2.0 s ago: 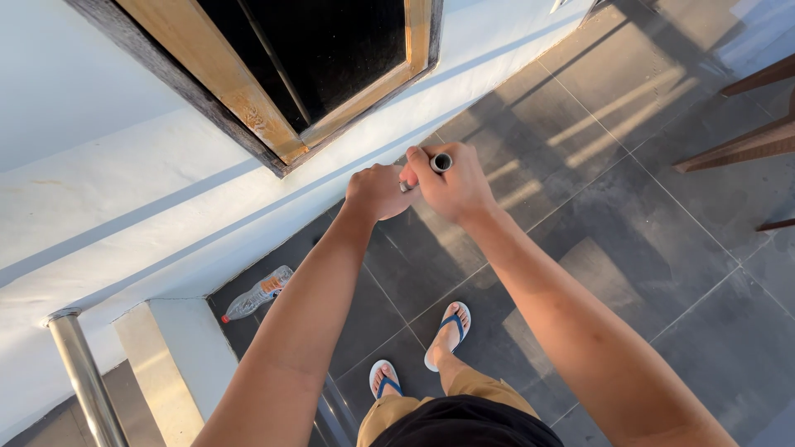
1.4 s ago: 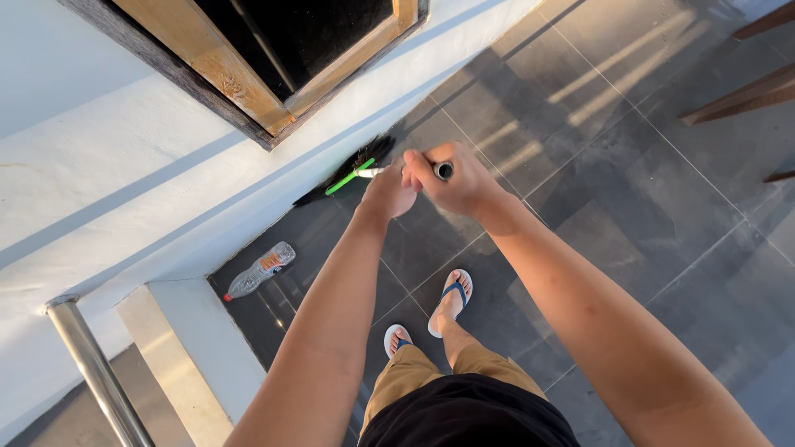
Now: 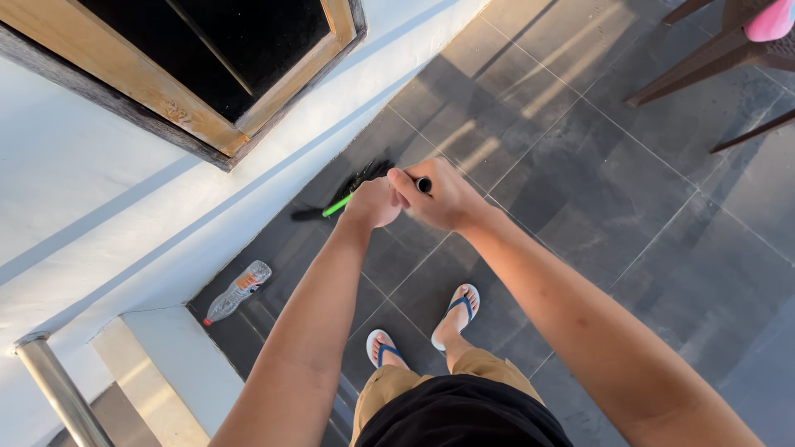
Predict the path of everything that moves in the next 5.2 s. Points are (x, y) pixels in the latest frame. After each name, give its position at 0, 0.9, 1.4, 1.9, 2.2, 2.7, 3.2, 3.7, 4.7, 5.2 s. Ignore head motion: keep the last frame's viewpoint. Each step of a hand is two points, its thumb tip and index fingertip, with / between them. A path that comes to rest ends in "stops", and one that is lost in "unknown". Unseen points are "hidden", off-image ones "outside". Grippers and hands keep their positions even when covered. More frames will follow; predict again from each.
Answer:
green-headed broom with black bristles: (370, 199) (411, 118) (455, 116) (460, 70) (417, 74) (457, 77) (476, 101) (512, 128) (389, 257) (496, 279)
left hand: (399, 197)/(402, 204) (432, 131)/(434, 139) (477, 127)/(470, 132) (464, 89)/(456, 96) (434, 88)/(432, 94) (470, 87)/(456, 94) (490, 113)/(481, 118) (522, 135)/(513, 138) (421, 244)/(414, 246) (507, 268)/(499, 272)
right hand: (389, 175)/(408, 204) (449, 79)/(457, 116) (509, 56)/(517, 99) outside/(495, 39) (443, 16)/(447, 58) outside/(488, 35) (509, 39)/(509, 82) (531, 40)/(552, 82) (422, 221)/(442, 260) (523, 237)/(557, 274)

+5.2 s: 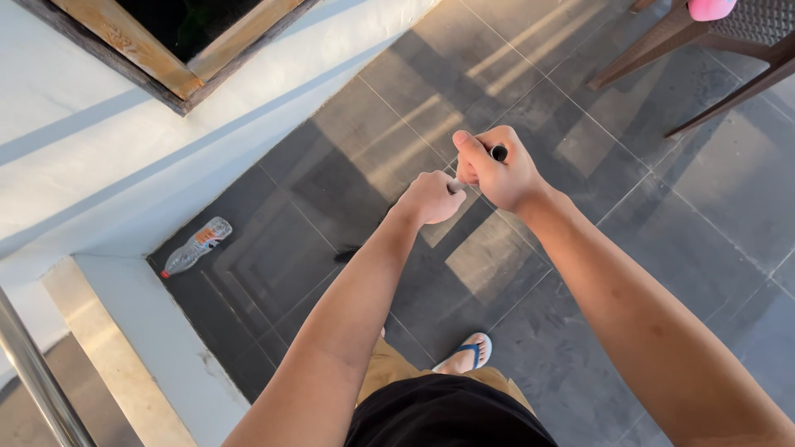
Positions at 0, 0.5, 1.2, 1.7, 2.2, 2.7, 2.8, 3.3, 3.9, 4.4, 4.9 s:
green-headed broom with black bristles: (441, 196) (448, 164) (470, 133) (443, 111) (503, 164) (532, 200) (524, 192) (380, 223) (394, 237) (425, 233) (361, 263)
left hand: (457, 196)/(450, 203) (469, 162)/(459, 171) (475, 142)/(465, 150) (472, 129)/(463, 134) (517, 170)/(502, 175) (535, 202)/(525, 204) (523, 196)/(511, 198) (407, 218)/(395, 224) (415, 235)/(403, 245) (441, 233)/(426, 236) (393, 259)/(384, 263)
right hand: (457, 135)/(489, 174) (484, 112)/(496, 159) (490, 64)/(499, 115) (488, 75)/(485, 114) (531, 110)/(539, 157) (573, 131)/(590, 176) (560, 126)/(574, 174) (419, 191)/(438, 226) (402, 181)/(429, 220) (442, 175)/(467, 220) (387, 239)/(414, 274)

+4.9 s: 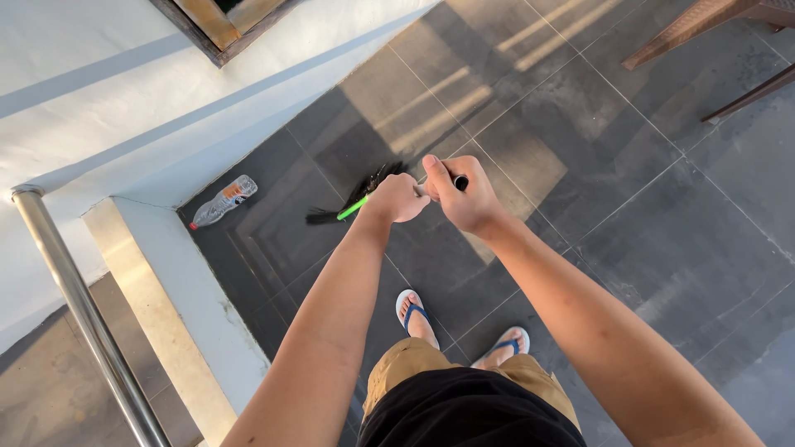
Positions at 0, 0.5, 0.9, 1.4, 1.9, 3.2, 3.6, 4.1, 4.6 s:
green-headed broom with black bristles: (395, 196) (409, 209) (453, 196) (494, 188) (550, 205) (631, 210) (613, 238) (589, 230) (426, 264)
left hand: (422, 202)/(412, 207) (427, 212)/(418, 219) (458, 205)/(443, 213) (515, 194)/(506, 196) (550, 203)/(535, 202) (615, 214)/(605, 213) (610, 239)/(604, 240) (601, 224)/(589, 223) (448, 247)/(435, 251)
right hand: (428, 159)/(451, 197) (416, 142)/(442, 184) (467, 134)/(492, 180) (552, 161)/(554, 201) (610, 127)/(610, 180) (722, 156)/(694, 207) (699, 202)/(671, 242) (673, 170)/(649, 222) (463, 239)/(475, 271)

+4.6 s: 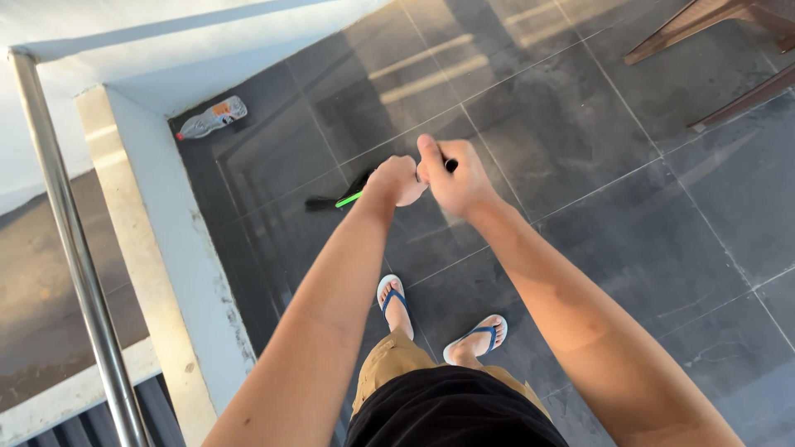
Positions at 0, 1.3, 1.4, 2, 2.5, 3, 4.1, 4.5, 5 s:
green-headed broom with black bristles: (395, 181) (326, 156) (339, 161) (438, 223) (421, 210) (467, 203) (519, 198) (534, 133) (502, 93)
left hand: (423, 179)/(411, 184) (363, 160)/(357, 167) (369, 166)/(362, 173) (455, 222)/(449, 221) (438, 200)/(430, 204) (480, 193)/(465, 202) (524, 196)/(520, 195) (530, 141)/(523, 148) (512, 121)/(507, 126)
right hand: (423, 138)/(433, 178) (325, 105)/(349, 146) (332, 106)/(358, 149) (438, 159)/(471, 197) (446, 148)/(458, 187) (481, 137)/(517, 169) (560, 121)/(573, 167) (571, 67)/(571, 119) (546, 64)/(542, 100)

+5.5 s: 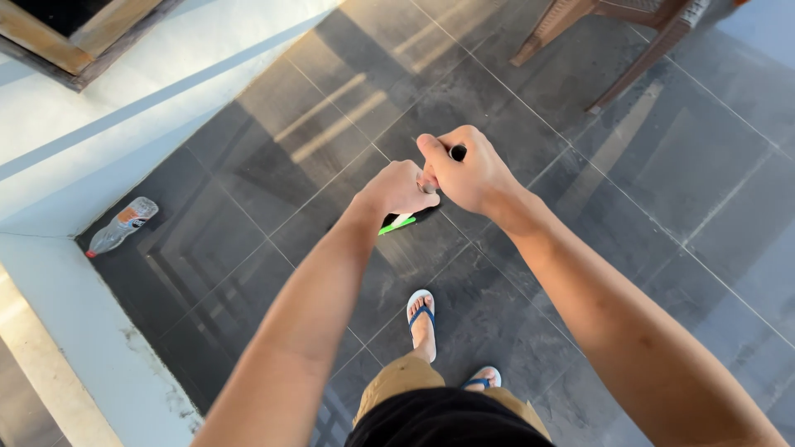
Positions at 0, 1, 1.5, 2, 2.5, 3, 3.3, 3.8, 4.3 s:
green-headed broom with black bristles: (416, 199) (445, 250) (456, 320) (317, 346) (354, 356) (366, 326) (294, 304) (264, 277) (310, 280)
left hand: (430, 195)/(415, 198) (456, 246)/(448, 250) (469, 298)/(457, 295) (358, 312)/(344, 316) (380, 335)/(374, 333) (386, 309)/(379, 301) (329, 280)/(323, 282) (306, 268)/(304, 267) (339, 267)/(336, 263)
right hand: (420, 137)/(441, 179) (474, 220)/(475, 262) (494, 284)/(497, 330) (328, 342)/(361, 371) (342, 342)/(383, 372) (356, 303)/(391, 339) (280, 296)/(310, 326) (248, 270)/(281, 296) (276, 220)/(316, 261)

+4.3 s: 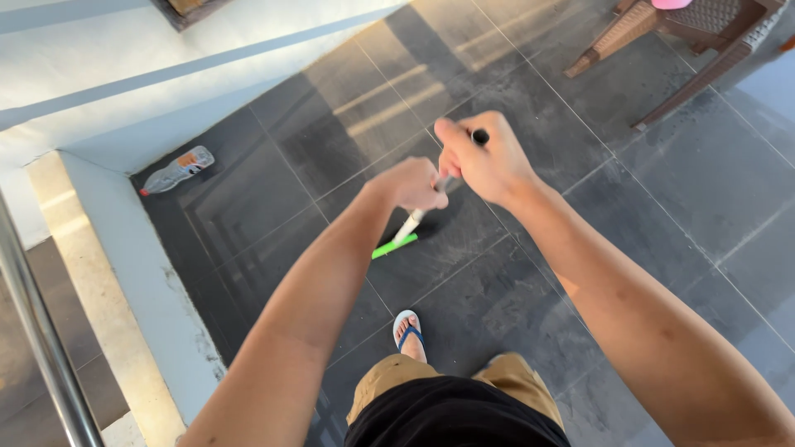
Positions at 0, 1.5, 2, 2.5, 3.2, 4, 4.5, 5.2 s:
green-headed broom with black bristles: (427, 201) (476, 132) (520, 156) (496, 121) (492, 140) (435, 209) (424, 258) (561, 277)
left hand: (439, 204)/(434, 201) (490, 144)/(487, 148) (516, 165)/(505, 165) (501, 128)/(485, 132) (501, 152)/(494, 153) (448, 206)/(439, 203) (451, 249)/(434, 245) (553, 276)/(539, 278)
right hand: (438, 122)/(460, 168) (518, 102)/(519, 135) (555, 81)/(557, 130) (517, 57)/(522, 103) (520, 95)/(531, 128) (451, 160)/(465, 197) (467, 229)/(489, 263) (607, 234)/(638, 269)

